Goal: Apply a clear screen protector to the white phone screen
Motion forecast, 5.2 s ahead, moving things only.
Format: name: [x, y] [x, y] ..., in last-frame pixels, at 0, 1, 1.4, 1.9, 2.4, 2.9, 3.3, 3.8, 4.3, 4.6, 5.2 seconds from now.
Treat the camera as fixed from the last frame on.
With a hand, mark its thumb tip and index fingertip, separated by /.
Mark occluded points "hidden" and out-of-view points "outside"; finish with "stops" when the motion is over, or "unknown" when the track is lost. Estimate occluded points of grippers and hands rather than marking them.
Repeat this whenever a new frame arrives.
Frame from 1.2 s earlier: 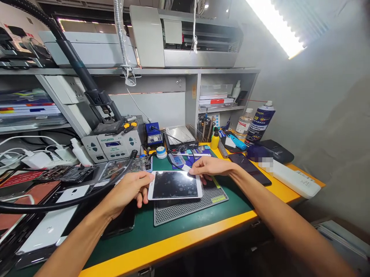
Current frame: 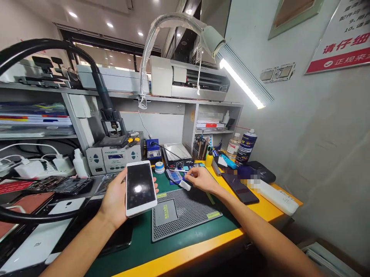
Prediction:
white smartphone: [140, 187] [143, 190] [143, 190] [145, 192] [151, 197] [155, 201] [158, 205] [155, 207] [157, 213] [159, 215] [161, 211]
small white cleaning wipe: [185, 185] [156, 204] [157, 205] [157, 212] [163, 198] [171, 178] [181, 167] [174, 176] [173, 182] [169, 180] [161, 177]
left hand: [133, 169]/[150, 171] [149, 178]/[153, 177] [151, 177]/[153, 175] [153, 179]/[154, 176] [159, 183]/[160, 178] [166, 187]/[166, 189] [169, 191]/[169, 193] [167, 192]/[166, 193] [170, 199]/[170, 200] [172, 202]/[171, 202] [170, 200]/[172, 195]
right hand: [184, 176]/[187, 180] [155, 204]/[163, 201] [154, 204]/[164, 212] [157, 213]/[173, 216] [162, 199]/[175, 203] [170, 178]/[181, 186] [178, 164]/[187, 174] [176, 176]/[187, 183] [173, 182]/[187, 185] [169, 180]/[183, 182] [158, 176]/[166, 179]

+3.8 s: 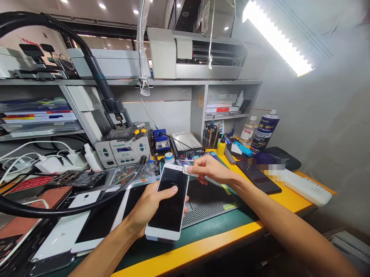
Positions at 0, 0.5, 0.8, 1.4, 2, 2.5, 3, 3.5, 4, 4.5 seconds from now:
white smartphone: [169, 202] [172, 208] [174, 210] [175, 205] [173, 193] [164, 182] [161, 183] stops
small white cleaning wipe: [187, 169] [186, 175] [182, 174] [173, 170] [162, 186] [157, 209] [156, 214] [165, 208] [174, 206] [172, 195]
left hand: [180, 186]/[179, 186] [185, 194]/[184, 193] [187, 197]/[185, 195] [184, 194]/[185, 188] [156, 166]/[181, 169] [148, 163]/[173, 163] [150, 164]/[169, 162] stops
right hand: [189, 169]/[201, 175] [186, 176]/[201, 177] [182, 173]/[196, 174] [170, 169]/[178, 171] [161, 187]/[177, 152] [156, 213]/[167, 164] [155, 220]/[165, 169] [166, 213]/[163, 172] [176, 211]/[164, 174] [173, 197]/[168, 170]

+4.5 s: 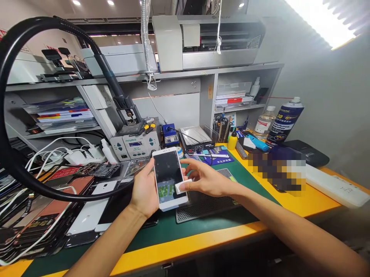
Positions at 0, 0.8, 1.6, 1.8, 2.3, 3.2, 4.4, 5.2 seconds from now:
white smartphone: [170, 178] [178, 188] [175, 190] [176, 192] [181, 197] [177, 186] [166, 176] [159, 172]
small white cleaning wipe: [180, 188] [190, 159] [190, 160] [189, 160] [184, 160] hidden [160, 209] [173, 199]
left hand: [159, 159]/[177, 157] [171, 165]/[193, 171] [172, 167]/[195, 182] [173, 168]/[197, 182] [179, 173]/[201, 191] [165, 163]/[192, 172] [155, 158]/[178, 158] [144, 157]/[168, 155]
right hand: [181, 190]/[176, 164] [191, 158]/[187, 161] [191, 160]/[195, 166] [190, 161]/[198, 166] [185, 159]/[193, 168] unknown

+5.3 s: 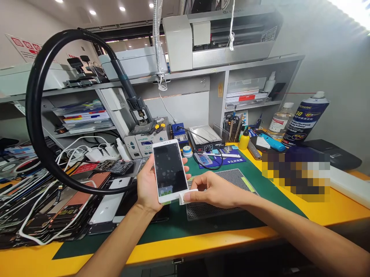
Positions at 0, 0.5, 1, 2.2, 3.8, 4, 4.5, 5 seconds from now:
white smartphone: [170, 170] [175, 174] [180, 178] [188, 190] [180, 175] [179, 174] [176, 173] [171, 171]
small white cleaning wipe: [184, 197] [188, 192] [191, 175] [201, 160] [173, 204] [170, 209] [171, 205] [182, 196]
left hand: [156, 155]/[178, 154] [163, 156]/[184, 154] [172, 157]/[189, 155] [184, 167]/[207, 182] [169, 158]/[193, 157] [169, 159]/[189, 156] [164, 158]/[183, 155] [159, 157]/[179, 156]
right hand: [184, 202]/[197, 202] [188, 194]/[203, 197] [193, 176]/[206, 179] [203, 160]/[201, 167] [173, 211]/[180, 172] [170, 214]/[179, 175] [172, 209]/[177, 180] [182, 200]/[192, 198]

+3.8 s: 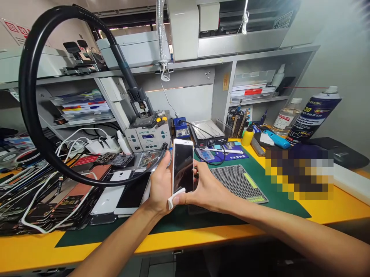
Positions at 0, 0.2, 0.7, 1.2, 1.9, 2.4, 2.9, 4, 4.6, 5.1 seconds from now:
white smartphone: [183, 169] [181, 169] [178, 167] [173, 165] [179, 169] [186, 174] [189, 178] [194, 187] [189, 177] [184, 169]
small white cleaning wipe: [175, 198] [172, 202] [173, 199] [184, 190] [191, 177] [198, 156] [208, 150] [200, 149] [184, 172] [175, 198]
left hand: [172, 152]/[197, 152] [171, 152]/[192, 150] [166, 151]/[186, 149] [162, 150]/[182, 150] [169, 152]/[186, 149] [178, 155]/[190, 148] [184, 158]/[206, 166] [193, 166]/[212, 182] [190, 161]/[203, 165] [182, 156]/[195, 158]
right hand: [175, 204]/[182, 166] [172, 208]/[181, 169] [174, 203]/[179, 174] [185, 194]/[195, 192] [193, 179]/[205, 186] [202, 156]/[204, 160] [210, 149]/[205, 156] [204, 148]/[205, 157] [187, 173]/[191, 154] [177, 202]/[182, 167]

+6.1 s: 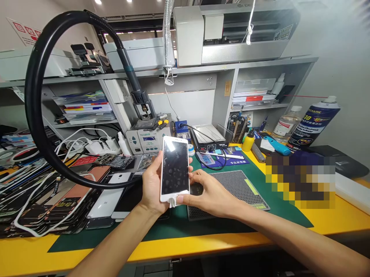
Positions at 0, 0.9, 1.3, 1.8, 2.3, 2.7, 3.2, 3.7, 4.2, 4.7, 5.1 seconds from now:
white smartphone: [175, 168] [175, 170] [175, 170] [176, 170] [181, 171] [185, 174] [190, 180] [189, 183] [190, 189] [192, 193] [195, 197]
small white cleaning wipe: [173, 201] [189, 185] [190, 190] [190, 189] [192, 174] [197, 164] [208, 155] [209, 156] [206, 159] [204, 159] [202, 160]
left hand: [164, 152]/[184, 152] [166, 154]/[184, 152] [166, 154]/[184, 153] [167, 155]/[184, 152] [172, 155]/[189, 152] [178, 157]/[192, 153] [184, 160]/[205, 169] [185, 162]/[208, 176] [188, 165]/[211, 182] [192, 168]/[215, 192] [196, 171]/[217, 198]
right hand: [178, 202]/[185, 192] [191, 186]/[197, 196] [190, 184]/[198, 197] [188, 183]/[199, 202] [192, 171]/[204, 188] [199, 160]/[210, 173] [209, 152]/[203, 159] [211, 152]/[208, 166] [206, 157]/[213, 169] [205, 158]/[217, 171] [204, 158]/[213, 172]

